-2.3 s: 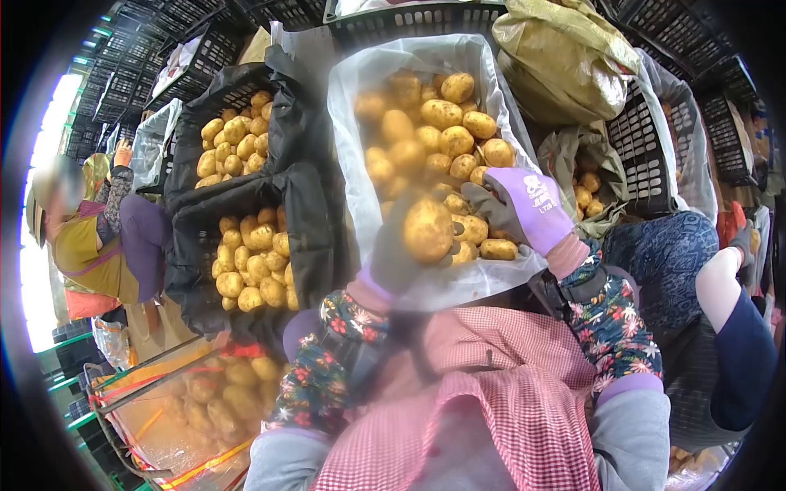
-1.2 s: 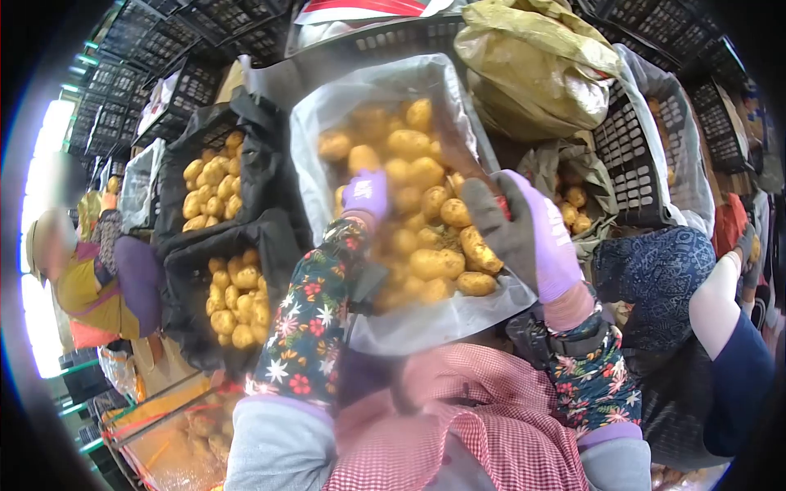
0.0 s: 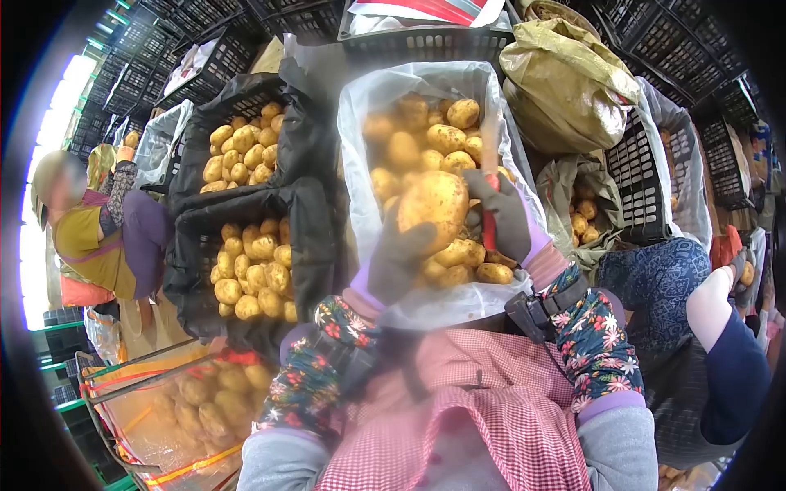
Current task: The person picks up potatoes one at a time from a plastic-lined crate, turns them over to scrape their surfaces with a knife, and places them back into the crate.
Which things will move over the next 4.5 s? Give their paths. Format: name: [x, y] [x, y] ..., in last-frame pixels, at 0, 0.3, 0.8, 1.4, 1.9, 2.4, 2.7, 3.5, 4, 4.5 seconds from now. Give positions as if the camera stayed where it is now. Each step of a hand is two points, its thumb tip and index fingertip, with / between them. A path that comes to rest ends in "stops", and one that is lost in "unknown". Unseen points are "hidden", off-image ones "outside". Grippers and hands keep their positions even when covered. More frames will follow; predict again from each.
red-handled knife: [490, 174] [478, 162] [506, 167] [493, 177] [487, 180] [479, 155] [460, 43] [478, 78] stops
large speckled potato: [432, 211] [444, 213] [449, 221] [441, 213] [421, 218] [398, 207] [393, 186] [425, 243] [318, 431] hidden
left hand: [431, 224]/[434, 182] [456, 240]/[429, 191] [458, 248]/[435, 194] [403, 211]/[441, 207] [397, 206]/[427, 197] [382, 196]/[413, 185] [375, 187]/[406, 172] [393, 205]/[443, 192] [362, 328]/[324, 251] [93, 411]/[82, 355]
right hand: [467, 181]/[465, 183] [461, 194]/[470, 187] [483, 185]/[479, 183] [475, 188]/[464, 185] [476, 179]/[468, 188] [490, 180]/[490, 156] [485, 62]/[473, 44] [443, 218]/[450, 192] [492, 200]/[482, 190] [494, 183]/[483, 184]

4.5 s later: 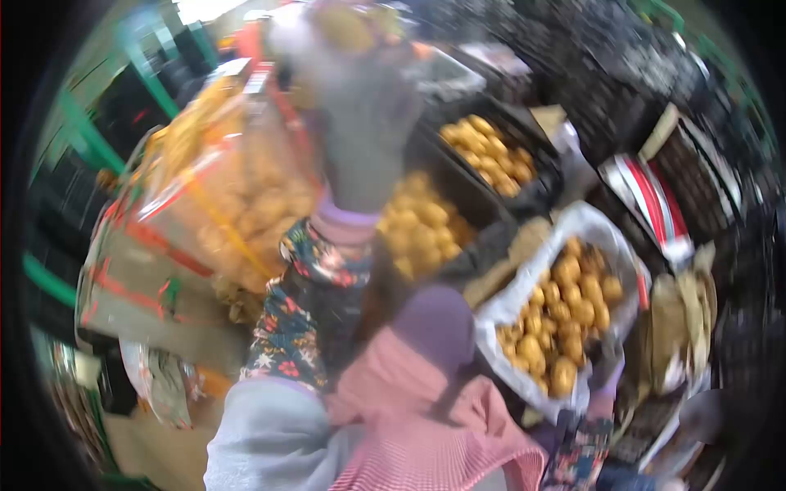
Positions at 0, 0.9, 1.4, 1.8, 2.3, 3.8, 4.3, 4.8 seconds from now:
small oval yellow potato: hidden [560, 301] [590, 341] [584, 336] [575, 331] [576, 330] [566, 326] [571, 315]
left hand: [340, 86]/[381, 75] [558, 237]/[564, 242] [578, 338]/[586, 326] [582, 322]/[595, 299] [579, 342]/[590, 316] [573, 354]/[589, 317] [569, 346]/[580, 312] [573, 332]/[577, 298]
right hand: [609, 331]/[600, 329] [573, 297]/[556, 293] [606, 338]/[588, 329] [572, 339]/[579, 317] [583, 329]/[580, 327] [580, 322]/[584, 315] [582, 322]/[572, 325] [585, 318]/[582, 309]

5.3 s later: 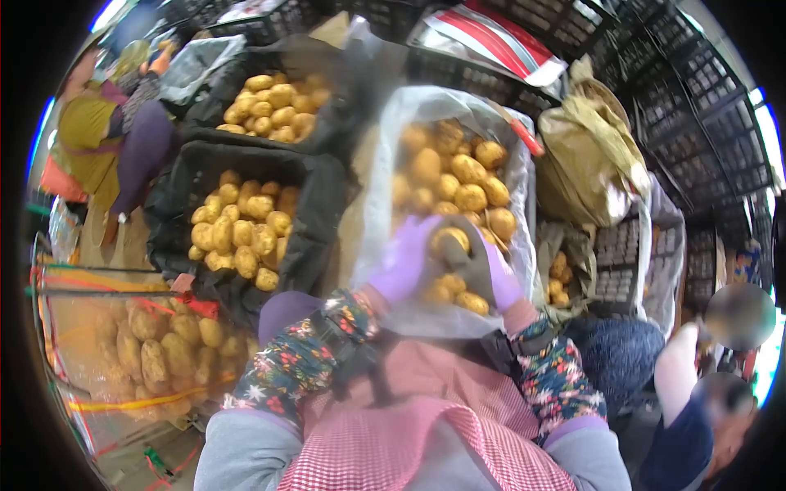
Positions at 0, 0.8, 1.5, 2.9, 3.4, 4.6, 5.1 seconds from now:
large oblong potato: hidden hidden [470, 209] [464, 242] [462, 244] [451, 231] [452, 236]
left hand: [439, 261]/[441, 219] [365, 171]/[381, 161] [404, 186]/[418, 180] [449, 231]/[454, 217] [442, 232]/[450, 220] [465, 266]/[467, 229] [461, 268]/[467, 224]
right hand: [450, 243]/[454, 227] [447, 211]/[451, 207] [501, 188]/[463, 192] [488, 216]/[464, 232] [480, 221]/[468, 234] [465, 243]/[479, 204] [456, 249]/[463, 218]

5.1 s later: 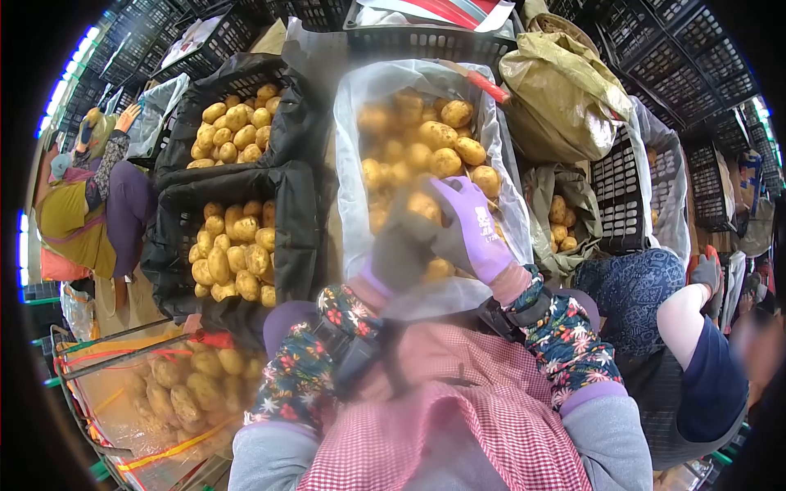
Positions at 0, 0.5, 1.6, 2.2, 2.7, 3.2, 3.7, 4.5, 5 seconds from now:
large oblong potato: [424, 211] [418, 217] [420, 220] [431, 213] [423, 211] [429, 213] [436, 210] [434, 226] [402, 235]
left hand: [443, 241]/[435, 195] [417, 214]/[430, 195] [433, 222]/[426, 203] [428, 222]/[421, 179] [439, 239]/[432, 173] [450, 238]/[439, 177] [404, 192]/[440, 198] [454, 256]/[441, 210] [442, 261]/[419, 218]
right hand: [431, 223]/[430, 189] [448, 188]/[436, 186] [438, 210]/[436, 197] [444, 220]/[432, 183] [454, 214]/[439, 185] [447, 215]/[436, 192] [454, 189]/[441, 191] [448, 193]/[458, 222] [415, 201]/[431, 211]

